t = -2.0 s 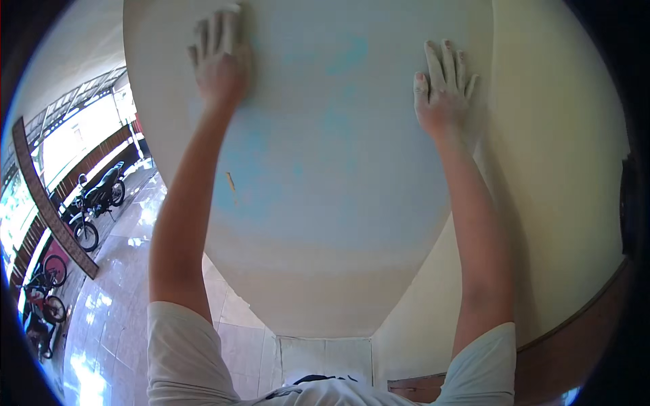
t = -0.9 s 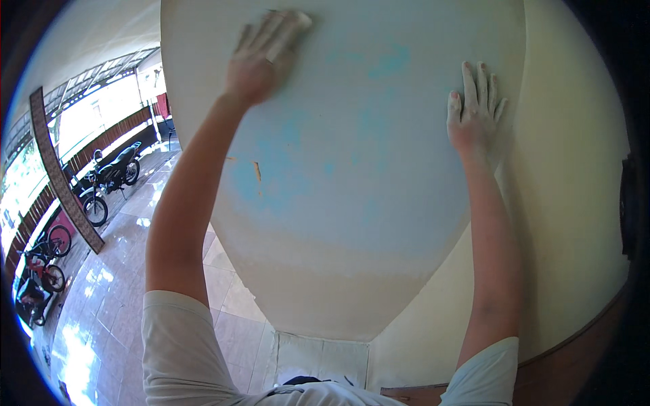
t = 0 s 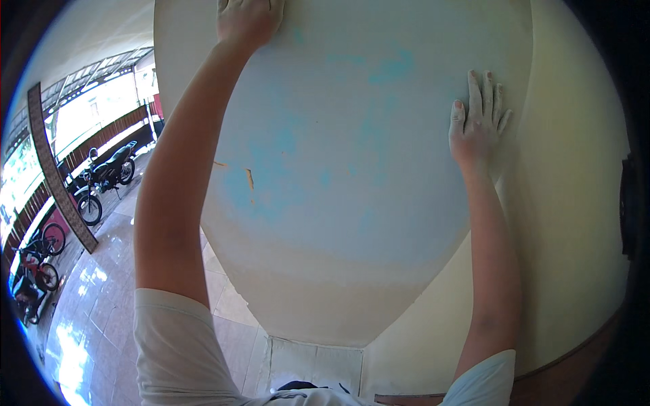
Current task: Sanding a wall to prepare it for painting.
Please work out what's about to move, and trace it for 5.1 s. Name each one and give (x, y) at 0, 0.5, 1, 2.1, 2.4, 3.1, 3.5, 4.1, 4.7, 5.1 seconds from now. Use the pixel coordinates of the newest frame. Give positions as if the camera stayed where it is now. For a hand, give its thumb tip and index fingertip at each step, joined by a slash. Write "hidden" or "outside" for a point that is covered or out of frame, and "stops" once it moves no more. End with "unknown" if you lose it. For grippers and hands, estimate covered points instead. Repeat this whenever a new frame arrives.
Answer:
folded sandpaper piece: hidden hidden hidden (326, 57) (272, 30) (307, 37) (326, 41) (242, 21) (269, 33) (271, 105)
left hand: outside outside outside (312, 82)/(319, 47) (283, 47)/(279, 13) (304, 23)/outside (312, 68)/(327, 35) (266, 10)/outside (278, 57)/(273, 22) (261, 132)/(271, 105)

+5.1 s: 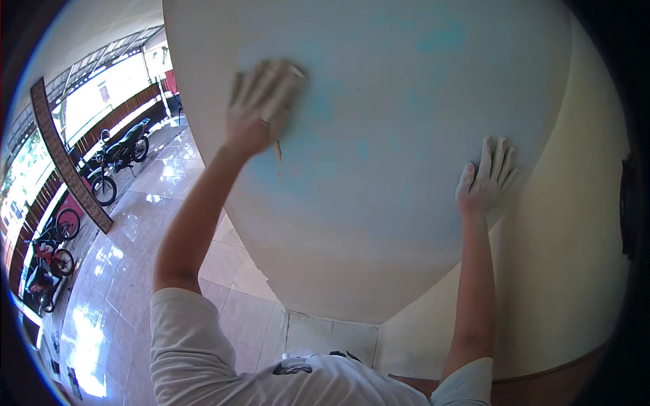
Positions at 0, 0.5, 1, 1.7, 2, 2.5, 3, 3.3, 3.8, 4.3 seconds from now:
folded sandpaper piece: (294, 75) (276, 208) (262, 194) (272, 190) (287, 227) (293, 228) (313, 222) (322, 205) (336, 225) (351, 214)
left hand: (282, 104)/(294, 74) (281, 217)/(273, 195) (269, 206)/(256, 179) (282, 208)/(269, 178) (290, 240)/(284, 215) (299, 232)/(284, 211) (321, 225)/(306, 204) (331, 216)/(317, 190) (343, 232)/(337, 216) (354, 224)/(357, 204)
right hand: (471, 162)/(487, 136) (435, 196)/(461, 178) (436, 207)/(460, 186) unknown

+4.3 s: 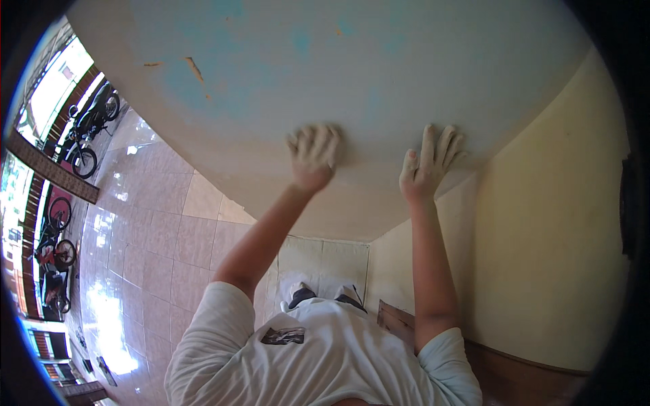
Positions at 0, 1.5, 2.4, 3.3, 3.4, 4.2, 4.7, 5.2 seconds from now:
folded sandpaper piece: (323, 137) (359, 148) (407, 69) (509, 19) (458, 105) (454, 86) hidden hidden
left hand: (327, 147)/(328, 126) (254, 131)/(236, 106) (261, 32)/outside outside outside outside unknown
right hand: (412, 150)/(429, 124) (338, 155)/(346, 135) (409, 85)/(399, 60) (490, 14)/outside (435, 108)/(449, 87) (425, 103)/(443, 79) unknown

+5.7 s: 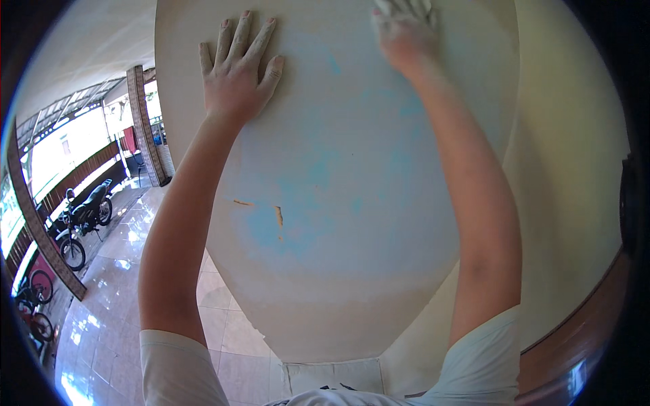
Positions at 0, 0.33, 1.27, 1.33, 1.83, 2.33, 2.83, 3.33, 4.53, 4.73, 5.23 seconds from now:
folded sandpaper piece: (408, 8) (384, 10) (354, 19) (352, 20) (333, 26) (390, 42) (448, 39) (482, 42) (487, 77) (480, 130) (457, 155)
right hand: (366, 17)/outside (357, 0)/outside (345, 35)/(334, 11) (369, 1)/outside (331, 54)/(319, 24) (381, 64)/(369, 36) (433, 40)/(433, 16) (476, 35)/(480, 18) (479, 85)/(481, 71) (467, 145)/(471, 123) (439, 173)/(453, 151)

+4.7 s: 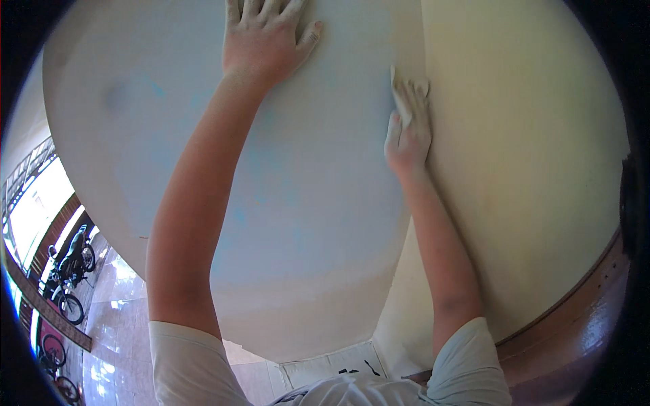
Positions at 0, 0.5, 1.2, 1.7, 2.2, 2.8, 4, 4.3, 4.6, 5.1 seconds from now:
folded sandpaper piece: (406, 91) (385, 127) (392, 67) (377, 230) (387, 43) (344, 233) (278, 254) (238, 117) (262, 196) (341, 296)
left hand: (315, 18)/outside (308, 55)/(324, 15) (231, 44)/(227, 2) (269, 94)/(267, 51) (221, 160)/(221, 124) (193, 213)/(176, 187) (177, 210)/(168, 182) (150, 187)/(139, 158) (155, 201)/(142, 172) (240, 266)/(231, 247)
right hand: (393, 114)/(393, 86) (367, 153)/(379, 123) (375, 90)/(381, 60) (360, 250)/(369, 229) (366, 58)/(369, 25) (329, 252)/(325, 232) (296, 258)/(268, 261) (267, 124)/(232, 114) (275, 214)/(249, 201) (340, 310)/(333, 289)

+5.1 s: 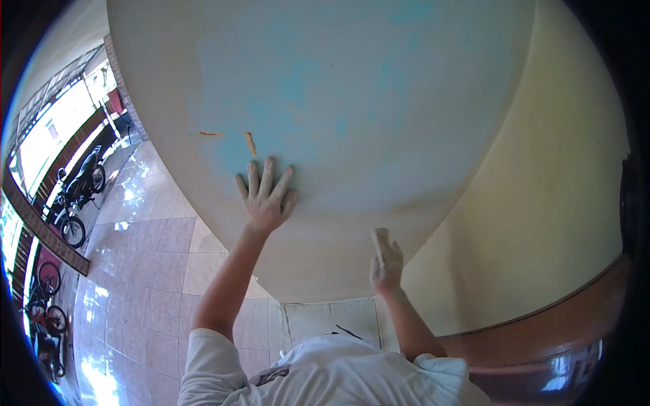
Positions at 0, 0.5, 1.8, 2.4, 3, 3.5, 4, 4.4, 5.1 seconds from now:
folded sandpaper piece: (381, 241) (470, 84) (424, 125) (397, 173) (453, 135) (440, 170) (421, 204) (404, 224) (384, 188)
left hand: (291, 190)/(290, 168) (337, 154)/(336, 118) (255, 162)/(238, 135) (281, 204)/(274, 182) (320, 197)/(314, 171) (340, 177)/(332, 151) (337, 177)/(328, 150) unknown
right hand: (376, 255)/(376, 232) (456, 101)/(468, 77) (406, 132)/(424, 108) (382, 178)/(393, 160) (438, 140)/(454, 121) (425, 174)/(436, 157) (407, 209)/(418, 193) (389, 232)/(397, 216) (365, 201)/(371, 183)

